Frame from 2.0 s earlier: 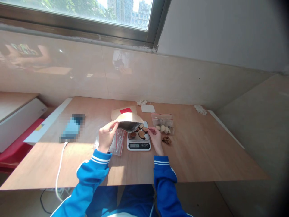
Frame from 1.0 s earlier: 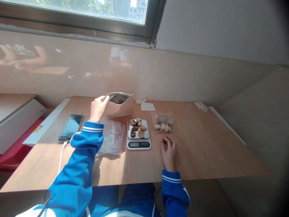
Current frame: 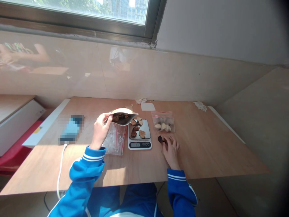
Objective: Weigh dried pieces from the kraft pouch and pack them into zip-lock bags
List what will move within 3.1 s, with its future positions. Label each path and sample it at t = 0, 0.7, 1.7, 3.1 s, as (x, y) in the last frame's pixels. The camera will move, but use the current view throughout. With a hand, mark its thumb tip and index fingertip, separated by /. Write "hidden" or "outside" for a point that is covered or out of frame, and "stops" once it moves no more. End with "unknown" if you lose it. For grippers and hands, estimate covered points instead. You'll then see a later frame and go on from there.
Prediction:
kraft paper pouch with red label: (123, 116) (123, 116) (118, 100) (118, 100)
left hand: (112, 116)/(112, 116) (112, 117)/(112, 116) (111, 121)/(112, 121) (109, 137)/(109, 138)
right hand: (165, 143)/(164, 137) (158, 139)/(157, 135) (159, 145)/(158, 137) (139, 133)/(139, 126)

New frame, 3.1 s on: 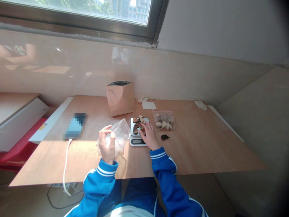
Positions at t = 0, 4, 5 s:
batch of brown dried slices: (139, 125) (120, 129) (115, 135)
left hand: (113, 133)/(113, 134) (110, 129)/(112, 130) (101, 141)/(108, 127)
right hand: (141, 130)/(141, 124) (150, 124)/(143, 120) (115, 155)/(120, 136)

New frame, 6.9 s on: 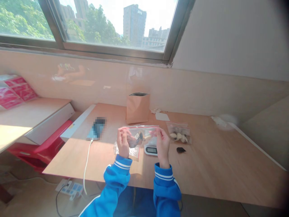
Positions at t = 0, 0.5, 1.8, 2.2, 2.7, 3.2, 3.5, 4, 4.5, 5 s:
clear zip-lock bag with red seal: (140, 136) (146, 144) (148, 150) (150, 149) (150, 150) (147, 149) (147, 150) (147, 152) (148, 155) (149, 154)
batch of brown dried slices: (136, 139) (141, 146) (145, 154) (145, 151) (144, 151) (142, 151) (143, 151) (143, 154) (145, 157) (147, 155)
left hand: (124, 130)/(127, 131) (131, 135)/(132, 136) (137, 143)/(136, 142) (136, 143)/(135, 143) (137, 143)/(136, 143) (135, 145)/(135, 142) (136, 146)/(136, 143) (136, 146)/(136, 146) (139, 149)/(138, 150) (141, 150)/(140, 151)
right hand: (158, 129)/(153, 131) (165, 136)/(162, 137) (166, 144)/(165, 143) (167, 145)/(166, 145) (166, 145)/(165, 146) (162, 146)/(160, 143) (160, 146)/(157, 145) (161, 147)/(158, 147) (156, 152)/(153, 151) (157, 150)/(155, 149)

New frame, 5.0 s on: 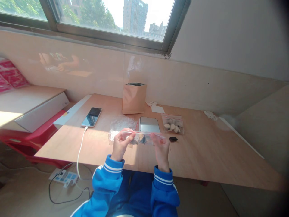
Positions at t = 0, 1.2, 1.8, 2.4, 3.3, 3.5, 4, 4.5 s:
clear zip-lock bag with red seal: (142, 138) (142, 138) (141, 138) (141, 138) (167, 132) (178, 126) (177, 128) (177, 128)
batch of brown dried slices: (140, 139) (140, 140) (138, 140) (140, 141) (165, 134) (179, 127) (177, 130) (177, 130)
dark dried slice: (173, 139) (173, 139) (173, 139) (173, 139) (173, 139) (173, 139) (172, 135) (149, 120)
left hand: (135, 133)/(134, 135) (137, 135)/(137, 134) (136, 134)/(136, 134) (140, 134)/(138, 135) (136, 123)/(146, 128) (130, 123)/(137, 126) (128, 111)/(119, 104) (124, 115)/(123, 111)
right hand: (151, 134)/(149, 134) (148, 135)/(145, 131) (144, 135)/(143, 136) (141, 134)/(141, 135) (184, 125)/(172, 128) (191, 117)/(189, 122) (172, 143)/(169, 138) (160, 127)/(159, 120)

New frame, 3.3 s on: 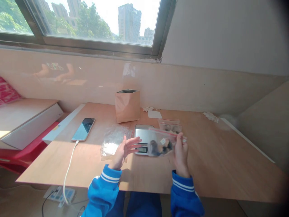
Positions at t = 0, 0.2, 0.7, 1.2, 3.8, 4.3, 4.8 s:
kraft paper pouch with red label: (128, 106) (128, 106) (128, 106) (127, 109) (125, 129) (125, 125) hidden
clear zip-lock bag with red seal: (162, 143) (175, 134) (175, 138) stops
batch of brown dried slices: (160, 146) (176, 135) (175, 140) stops
dark dried slice: (172, 148) (172, 148) (170, 144) (144, 131) stops
handful of dried slices: hidden hidden hidden hidden hidden (130, 131) (151, 134)
left hand: (127, 136)/(139, 139) (121, 136)/(130, 137) (123, 120)/(113, 112) (119, 124)/(118, 120) (114, 128)/(116, 122) (116, 127)/(116, 122) unknown
right hand: (181, 134)/(169, 137) (188, 124)/(188, 128) (171, 153)/(167, 146) (156, 137)/(155, 128) unknown

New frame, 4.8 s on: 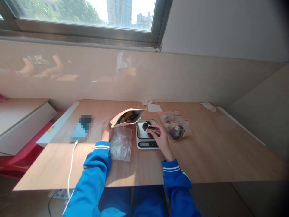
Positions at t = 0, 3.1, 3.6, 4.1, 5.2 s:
kraft paper pouch with red label: hidden (121, 104) (121, 104) (120, 105) (129, 124)

